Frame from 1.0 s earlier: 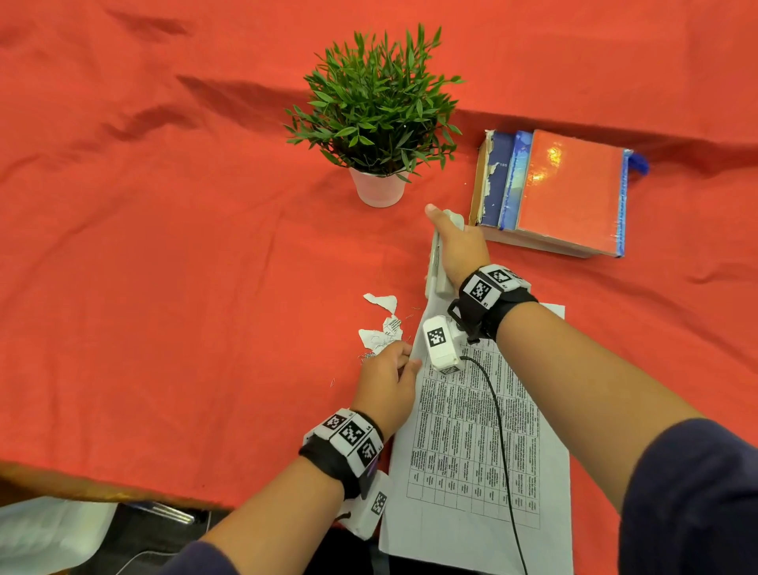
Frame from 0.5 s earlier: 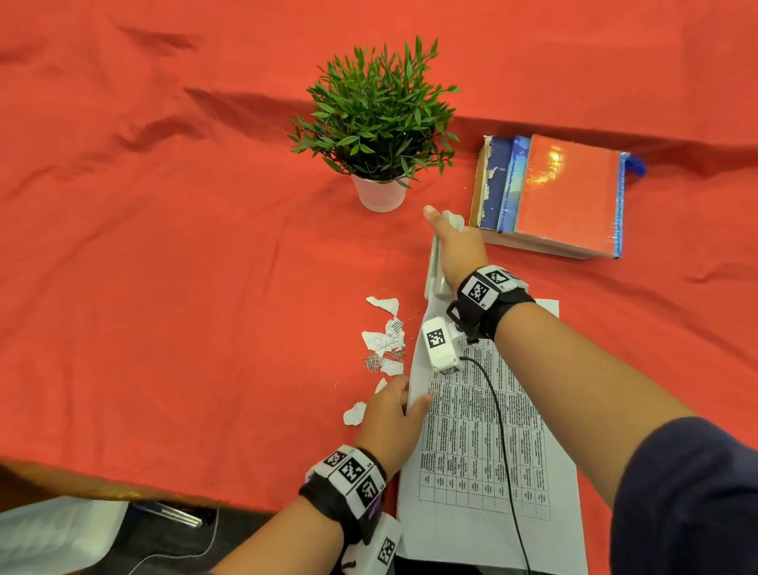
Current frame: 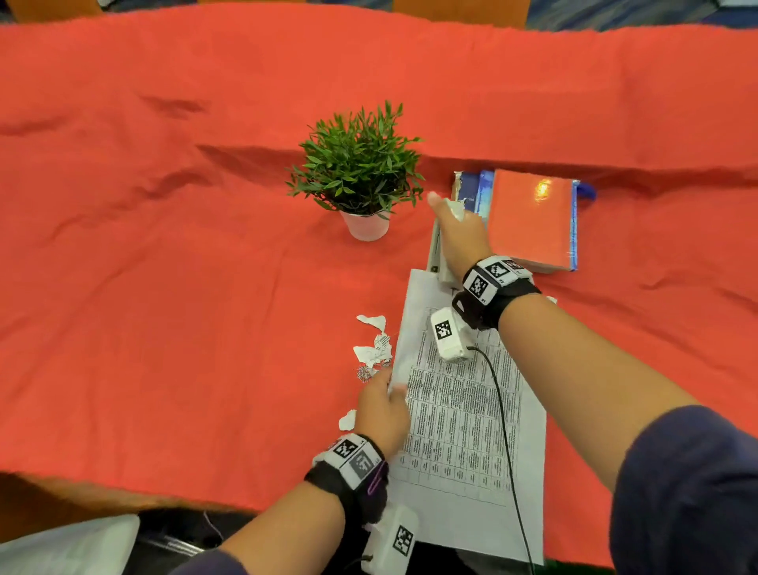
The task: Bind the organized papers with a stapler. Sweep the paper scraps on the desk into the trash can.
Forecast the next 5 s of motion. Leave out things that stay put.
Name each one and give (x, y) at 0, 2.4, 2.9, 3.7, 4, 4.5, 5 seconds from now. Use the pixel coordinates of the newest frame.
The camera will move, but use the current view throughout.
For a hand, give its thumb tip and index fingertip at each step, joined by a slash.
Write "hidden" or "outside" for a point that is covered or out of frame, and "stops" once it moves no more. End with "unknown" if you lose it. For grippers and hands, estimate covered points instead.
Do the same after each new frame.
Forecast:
stack of printed papers: (470, 421) hidden hidden (223, 370) stops
white stapler: (443, 247) hidden (614, 370) stops
white paper scraps: (373, 353) (373, 353) (373, 353) (373, 353) (373, 353) (417, 354) (419, 361)

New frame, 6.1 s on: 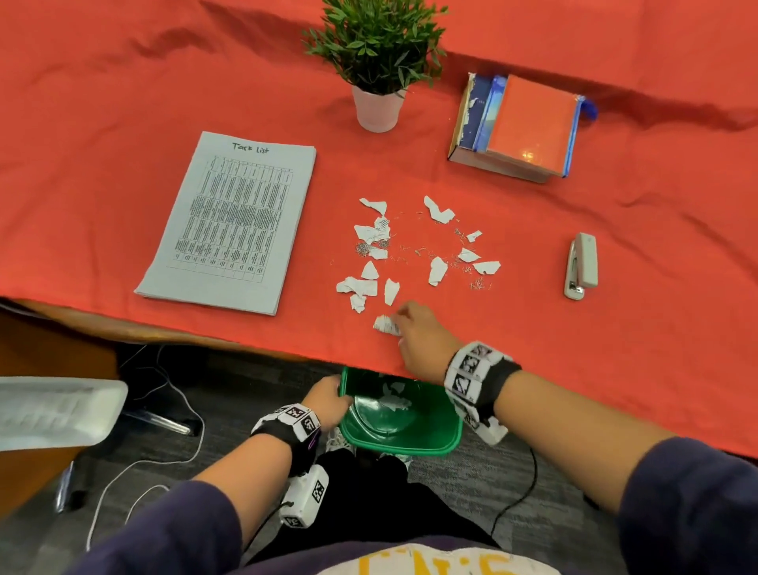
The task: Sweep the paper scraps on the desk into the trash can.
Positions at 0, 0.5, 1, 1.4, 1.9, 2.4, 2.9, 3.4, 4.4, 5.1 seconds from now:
white paper scraps: (409, 255) (405, 247) (409, 246) (415, 235) (421, 252) (433, 241) (435, 239) (435, 239) (435, 239) (434, 247)
right hand: (411, 341)/(397, 323) (381, 289)/(364, 272) (401, 386)/(376, 355) (382, 268)/(366, 253) (400, 341)/(376, 306) (375, 347)/(358, 327) (389, 368)/(399, 381) (350, 303)/(338, 275) (421, 435)/(398, 399) (454, 332)/(450, 296)

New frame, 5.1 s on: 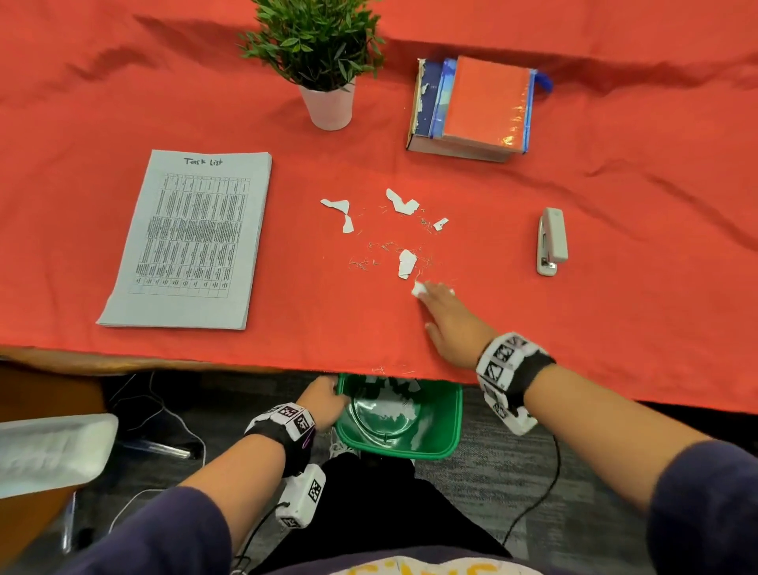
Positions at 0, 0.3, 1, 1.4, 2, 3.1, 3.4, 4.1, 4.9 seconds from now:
green plastic trash can: (398, 416) (392, 417) (389, 417) (399, 416) (382, 422) (391, 416) (396, 414) (397, 415) (384, 419)
white paper scraps: (398, 239) (399, 235) (396, 238) (394, 229) (394, 229) (394, 229) (394, 229) (394, 229) (377, 218)
left hand: (348, 400)/(352, 400) (348, 399)/(355, 399) (350, 399)/(349, 398) (351, 398)/(351, 399) (351, 396)/(352, 392) (348, 398)/(344, 396) (346, 395)/(347, 393) (347, 394)/(350, 391) (343, 394)/(343, 387)
right hand: (428, 323)/(422, 288) (411, 421)/(394, 384) (399, 424)/(402, 363) (398, 355)/(397, 317) (379, 413)/(366, 373) (399, 398)/(391, 351) (425, 364)/(420, 323) (424, 272)/(429, 230) (397, 442)/(379, 381)

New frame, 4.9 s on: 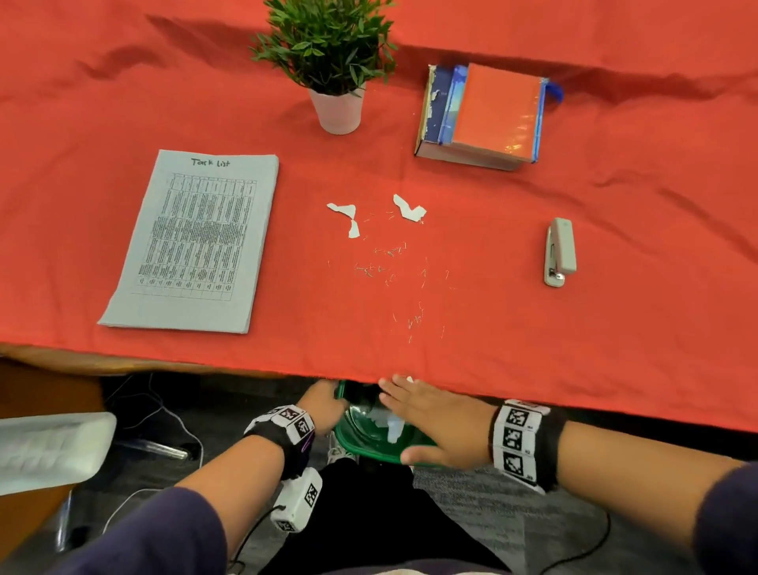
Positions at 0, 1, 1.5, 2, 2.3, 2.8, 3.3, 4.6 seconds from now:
green plastic trash can: (385, 427) (397, 424) (386, 426) (381, 426) (383, 426) (400, 424) stops
white paper scraps: (385, 225) (376, 219) (376, 219) (376, 219) (376, 219) (376, 219) (365, 207) (392, 345)
right hand: (400, 454)/(382, 390) (404, 397)/(395, 341) (395, 453)/(394, 379) (389, 450)/(377, 386) (389, 443)/(377, 380) (391, 335)/(387, 330) (330, 229)/(337, 196) (394, 353)/(384, 318)

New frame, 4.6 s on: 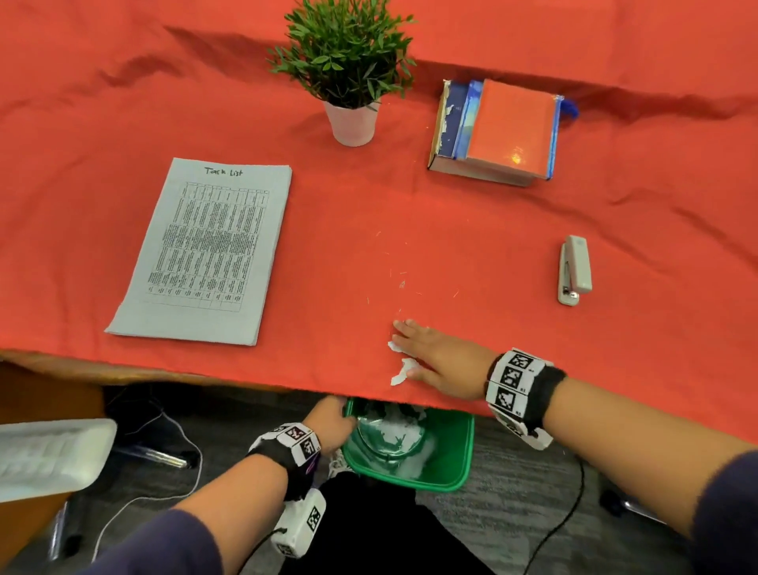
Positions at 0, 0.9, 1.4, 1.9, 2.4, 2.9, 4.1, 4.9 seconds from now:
green plastic trash can: (409, 445) (419, 450) (423, 453) (427, 455) (422, 450) (423, 454) (433, 453) (442, 458)
white paper scraps: (403, 362) (410, 356) (410, 356) (436, 399) (414, 422) (416, 447) (456, 452) (456, 452)
left hand: (355, 417)/(350, 407) (368, 429)/(368, 421) (373, 282)/(363, 257) (442, 451)/(443, 384) (403, 259)/(383, 223) (434, 432)/(452, 390) (480, 256)/(478, 228) (455, 410)/(472, 363)
right hand: (406, 370)/(395, 333) (479, 454)/(474, 442) (480, 454)/(477, 446) (479, 445)/(480, 429) (480, 447)/(487, 431) (482, 449)/(487, 432) (492, 452)/(498, 441) (499, 459)/(498, 453)

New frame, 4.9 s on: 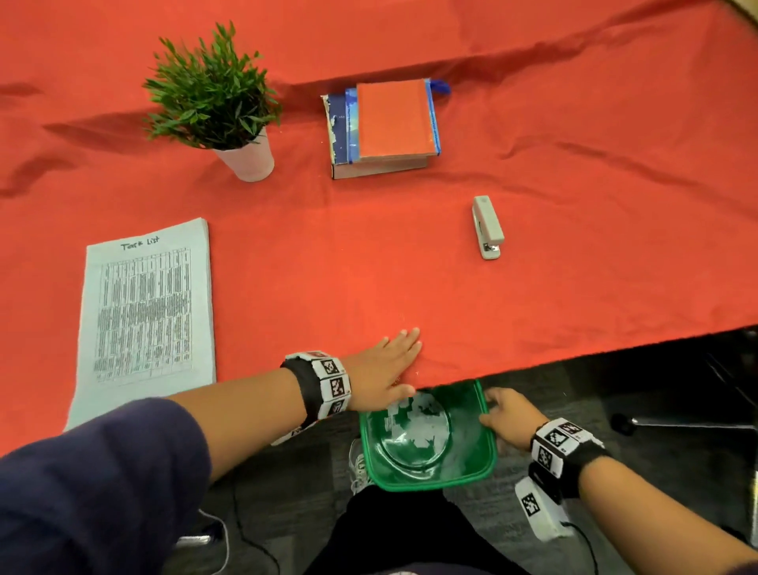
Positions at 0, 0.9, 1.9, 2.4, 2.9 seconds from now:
left hand: (415, 388)/(420, 340) (437, 455)/(445, 405) (393, 433)/(391, 376) (432, 456)/(451, 432) (399, 365)/(391, 320)

